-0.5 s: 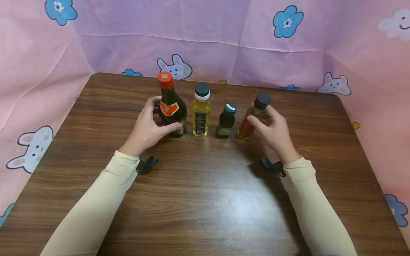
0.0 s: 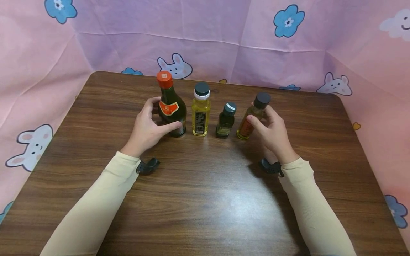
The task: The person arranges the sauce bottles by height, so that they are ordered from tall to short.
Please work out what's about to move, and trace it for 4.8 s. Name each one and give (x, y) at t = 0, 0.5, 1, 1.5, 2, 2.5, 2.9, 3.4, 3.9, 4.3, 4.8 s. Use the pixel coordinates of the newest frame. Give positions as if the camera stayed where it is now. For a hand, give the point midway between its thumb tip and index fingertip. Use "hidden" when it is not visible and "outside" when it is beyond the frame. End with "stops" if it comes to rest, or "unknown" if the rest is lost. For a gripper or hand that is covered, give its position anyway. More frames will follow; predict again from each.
large dark green bottle with red cap: (172, 108) (167, 106) (165, 97) (163, 83) (167, 78) stops
left hand: (165, 110) (161, 108) (160, 98) (157, 84) (161, 80) (162, 80) (161, 79) (161, 80) (159, 81) (151, 85) (159, 91)

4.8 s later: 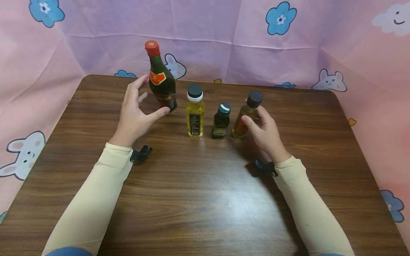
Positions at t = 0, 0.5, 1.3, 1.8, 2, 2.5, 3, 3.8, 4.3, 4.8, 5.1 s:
yellow oil bottle with black label: (195, 113) (195, 113) (195, 114) (195, 114) (195, 114) (195, 114) (194, 105) (194, 89) (194, 90) (196, 91) (196, 92)
left hand: (151, 93) (173, 105) (187, 115) (188, 117) (188, 117) (188, 116) (186, 107) (186, 91) stops

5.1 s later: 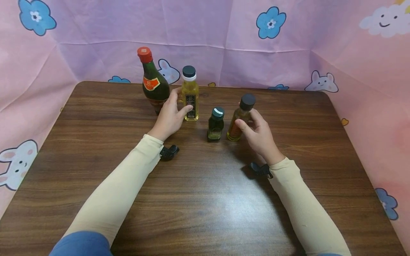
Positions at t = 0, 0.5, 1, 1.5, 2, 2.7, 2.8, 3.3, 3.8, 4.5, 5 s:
amber oil bottle with red label and black cap: (240, 118) (239, 118) (239, 117) (237, 119) (238, 121) (245, 116) (246, 116) (250, 109) (245, 101) (225, 97) (218, 98)
right hand: (231, 112) (231, 113) (233, 111) (232, 113) (233, 115) (241, 109) (241, 109) (245, 102) (240, 93) (219, 91) (210, 93)

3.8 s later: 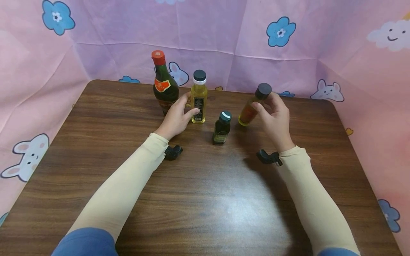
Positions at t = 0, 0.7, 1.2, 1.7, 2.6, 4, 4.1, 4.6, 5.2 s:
small dark green bottle: (222, 129) (222, 129) (222, 129) (222, 129) (221, 128) (223, 130) (223, 130) (226, 129) (244, 122)
amber oil bottle with red label and black cap: (253, 106) (234, 101) (226, 102) stops
right hand: (248, 98) (228, 95) (219, 97) (233, 95) (218, 120) (217, 123) (217, 123) (221, 121) (242, 115)

